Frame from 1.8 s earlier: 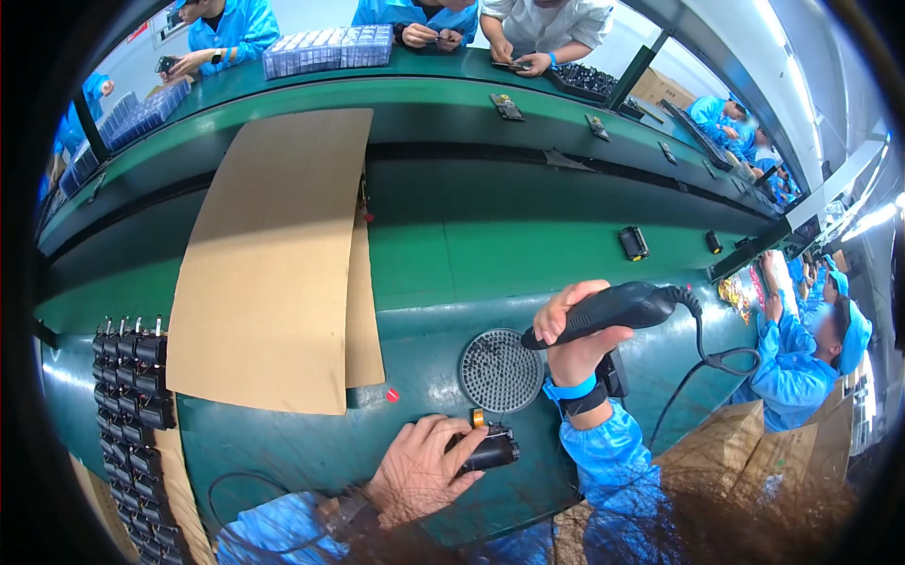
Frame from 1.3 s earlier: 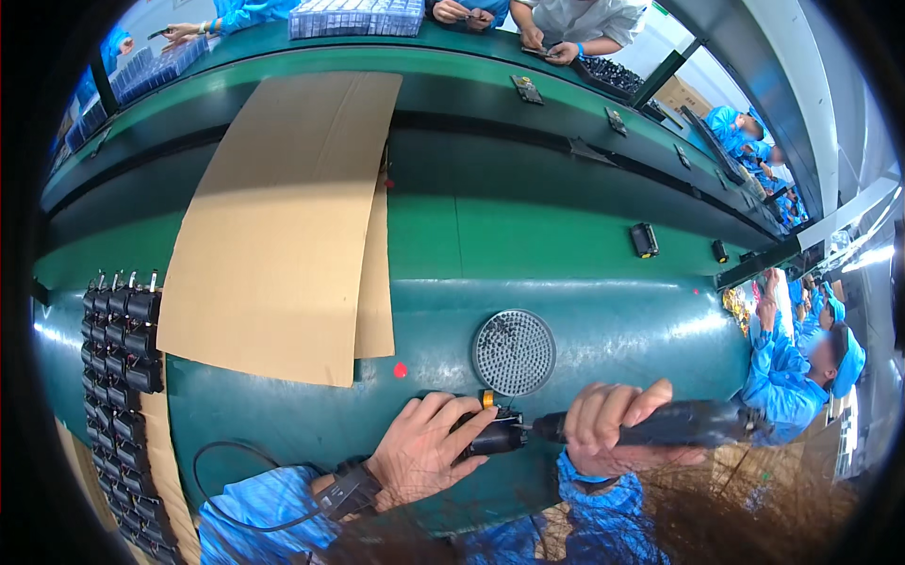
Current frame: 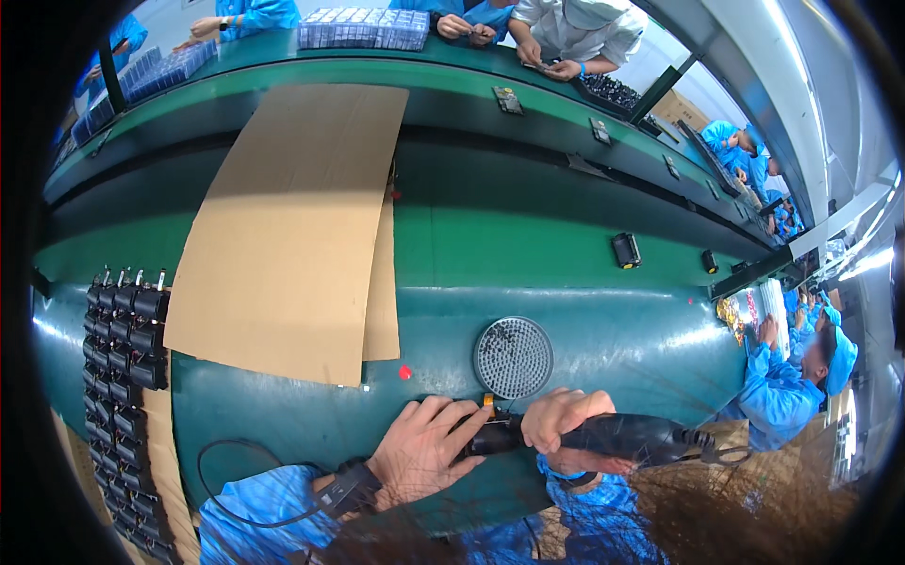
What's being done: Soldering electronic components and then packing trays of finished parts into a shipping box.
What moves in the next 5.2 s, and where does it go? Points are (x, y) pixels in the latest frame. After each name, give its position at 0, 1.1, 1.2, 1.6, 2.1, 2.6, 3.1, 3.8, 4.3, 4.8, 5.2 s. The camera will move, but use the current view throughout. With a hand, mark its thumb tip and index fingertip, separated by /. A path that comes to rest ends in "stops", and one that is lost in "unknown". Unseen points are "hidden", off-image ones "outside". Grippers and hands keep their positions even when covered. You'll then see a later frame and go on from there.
black electric screwdriver: (615, 436) (627, 315) (627, 314) (651, 329) (610, 445) (599, 449) (597, 441) (660, 364) (639, 354) (650, 350) (650, 351)
black module with orange ribbon: (489, 434) (491, 434) (490, 435) (491, 436) (487, 436) (486, 435) (483, 437) (478, 454) (379, 464) (371, 466) (237, 473)
left hand: (475, 462)/(488, 412) (477, 459)/(488, 412) (477, 459)/(488, 412) (480, 458)/(486, 406) (480, 457)/(485, 404) (483, 458)/(487, 404) (481, 458)/(485, 403) (468, 476)/(463, 423) (382, 479)/(393, 440) (409, 492)/(399, 453) (260, 481)/(225, 447)
right hand: (644, 472)/(576, 422) (665, 342)/(609, 295) (664, 341)/(608, 294) (701, 359)/(647, 305) (644, 482)/(578, 434) (629, 493)/(553, 435) (611, 487)/(542, 429) (695, 379)/(650, 352) (667, 359)/(625, 335) stops

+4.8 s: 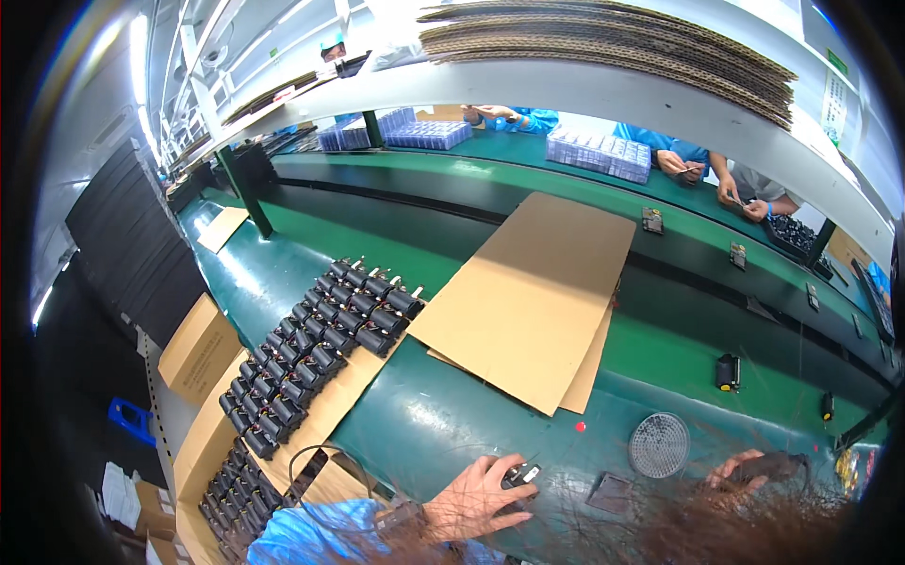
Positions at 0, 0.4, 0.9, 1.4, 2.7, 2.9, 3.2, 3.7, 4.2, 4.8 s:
black electric screwdriver: (756, 470) (757, 472) (756, 471) (751, 480) (745, 475) (743, 479) (748, 476) (747, 430) (739, 430) (725, 498)
black module with orange ribbon: (518, 477) (422, 429) (357, 367) stops
black module with orange ribbon: (727, 371) (727, 371) (727, 371) (727, 371) (671, 441) (642, 488) (635, 487) (629, 481) (627, 482) (620, 480)
left hand: (525, 516)/(538, 484) (422, 450)/(418, 414) (363, 382)/(348, 348) (371, 379)/(365, 351) (618, 472)/(639, 422) (591, 517)/(617, 478) (586, 517)/(613, 481) (585, 518)/(613, 482) (588, 520)/(614, 483) (593, 518)/(621, 481)
right hand: (765, 478)/(744, 455) (762, 485)/(742, 463) (762, 482)/(739, 459) (756, 491)/(736, 464) (742, 489)/(726, 456) (741, 492)/(728, 461) (763, 495)/(733, 462) (766, 460)/(726, 416) (755, 456)/(717, 418) (762, 534)/(720, 478)

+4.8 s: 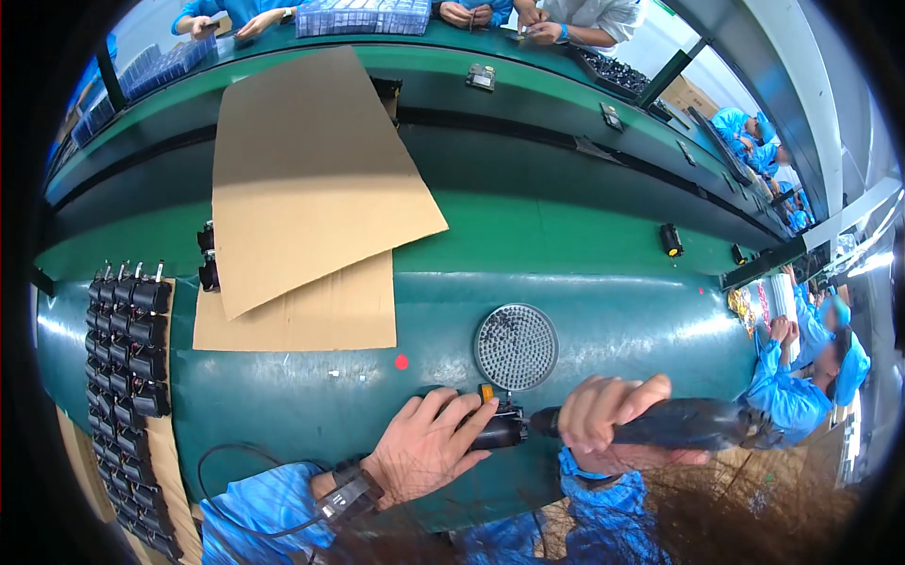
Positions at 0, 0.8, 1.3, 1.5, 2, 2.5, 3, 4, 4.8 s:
black electric screwdriver: (651, 422) (606, 431) (629, 415) (658, 372) (631, 316) (626, 312) (657, 350) (586, 448) (654, 361)
black module with orange ribbon: (492, 428) (492, 427) (490, 431) (491, 428) (491, 429) (488, 430) (489, 430) (482, 432) (460, 444)
left hand: (483, 457)/(492, 405) (484, 457)/(492, 405) (482, 456)/(492, 406) (483, 455)/(494, 404) (476, 457)/(484, 407) (475, 457)/(482, 407) (475, 454)/(476, 399) (477, 456)/(478, 404) (450, 470)/(451, 414)
right hand: (716, 453)/(638, 404) (636, 481)/(568, 421) (682, 451)/(594, 404) (712, 413)/(642, 351) (677, 352)/(607, 294) (673, 345)/(601, 293) (720, 388)/(656, 322) (614, 504)/(536, 435) (693, 387)/(628, 345)

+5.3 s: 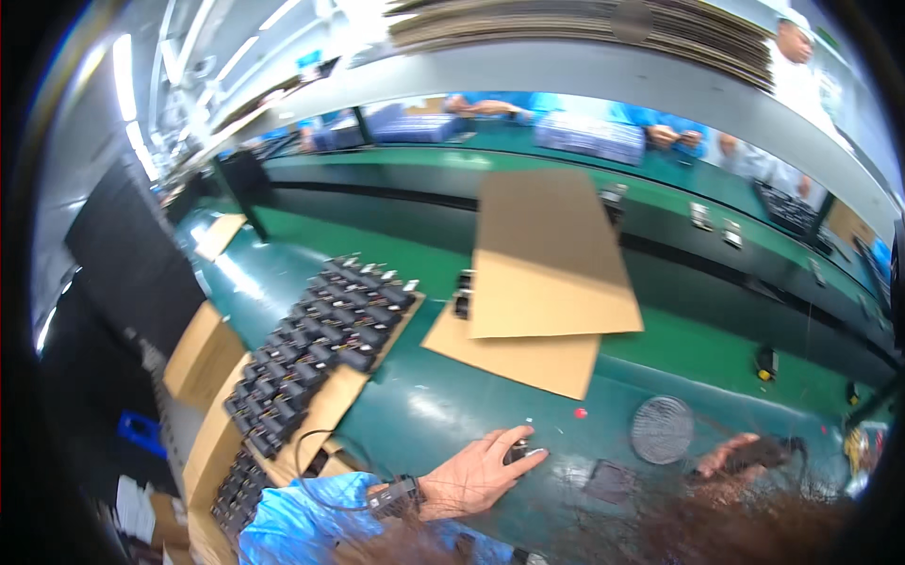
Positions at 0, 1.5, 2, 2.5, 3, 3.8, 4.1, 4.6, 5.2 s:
black electric screwdriver: (742, 458) (738, 455) (744, 460) (757, 454) (729, 411) (741, 428) (718, 486) (699, 480) (706, 490)
black module with orange ribbon: (515, 452) (341, 382) stops
black module with orange ribbon: (765, 363) (765, 363) (676, 410) (617, 480) (620, 479) (617, 479) (616, 478) (615, 474) (621, 487)
left hand: (502, 479)/(531, 451) (725, 354)/(758, 351) (637, 436)/(660, 395) (582, 509)/(609, 472) (593, 511)/(619, 474) stops
right hand: (761, 474)/(735, 446) (745, 473)/(710, 445) (748, 475)/(718, 448) (782, 468)/(740, 439) (748, 437)/(708, 394) (766, 468)/(729, 411) (749, 527)/(703, 469) (716, 527)/(679, 462) (710, 520)/(678, 472)

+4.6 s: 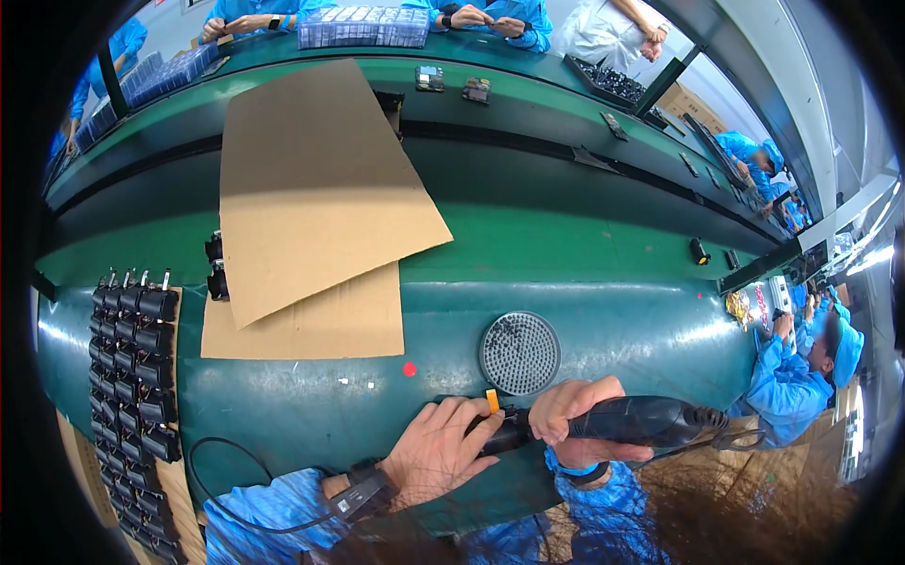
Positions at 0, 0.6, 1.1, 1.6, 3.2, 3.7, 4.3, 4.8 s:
black electric screwdriver: (615, 421) (624, 423) (639, 325) (629, 320) (608, 437) (610, 445) (586, 442) (606, 444)
right hand: (659, 466)/(579, 406) (645, 454)/(579, 409) (679, 353)/(613, 308) (660, 347)/(597, 305) (648, 481)/(566, 429) (643, 485)/(565, 434) (614, 495)/(532, 435) (641, 487)/(563, 433)

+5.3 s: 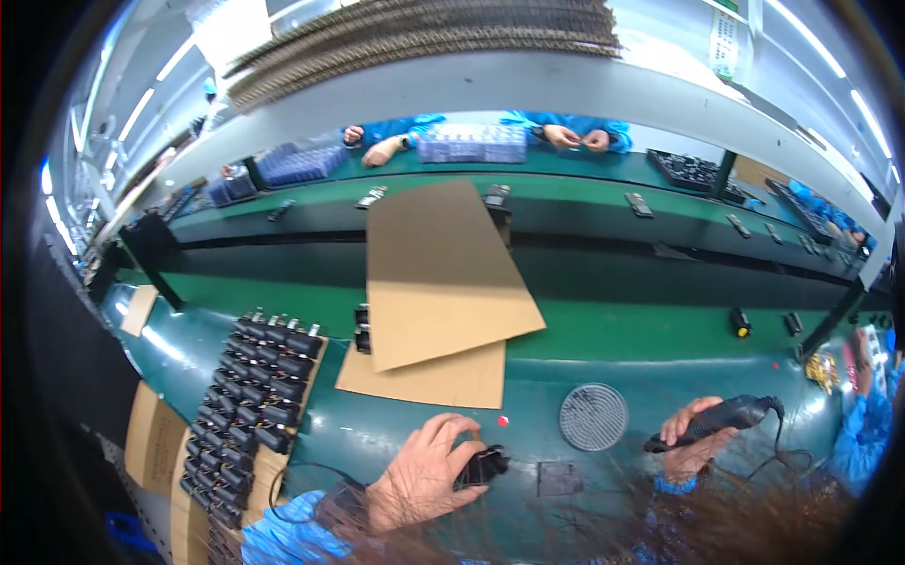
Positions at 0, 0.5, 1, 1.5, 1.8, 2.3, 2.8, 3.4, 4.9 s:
black electric screwdriver: (711, 421) (693, 419) (691, 419) (695, 411) (686, 423) (683, 422) (679, 424) (682, 425) (711, 402)
black module with orange ribbon: (479, 466) (447, 476) (256, 490) hidden hidden hidden (280, 460) stops
black module with orange ribbon: (363, 340) (363, 340) (363, 340) (363, 340) (357, 341) (350, 411) (539, 479) (552, 475) (552, 477)
left hand: (480, 490)/(482, 449) (455, 493)/(476, 465) (280, 503)/(253, 473) (306, 459)/(278, 419) (353, 362)/(354, 333) (347, 440)/(339, 403) (528, 505)/(541, 466) (538, 499)/(555, 460) (598, 443)/(590, 373)
right hand: (741, 433)/(699, 409) (701, 436)/(667, 409) (709, 430)/(676, 407) (712, 423)/(675, 395) (698, 438)/(664, 406) (688, 441)/(652, 411) (691, 440)/(653, 411) (695, 445)/(656, 415) (745, 421)/(701, 384)

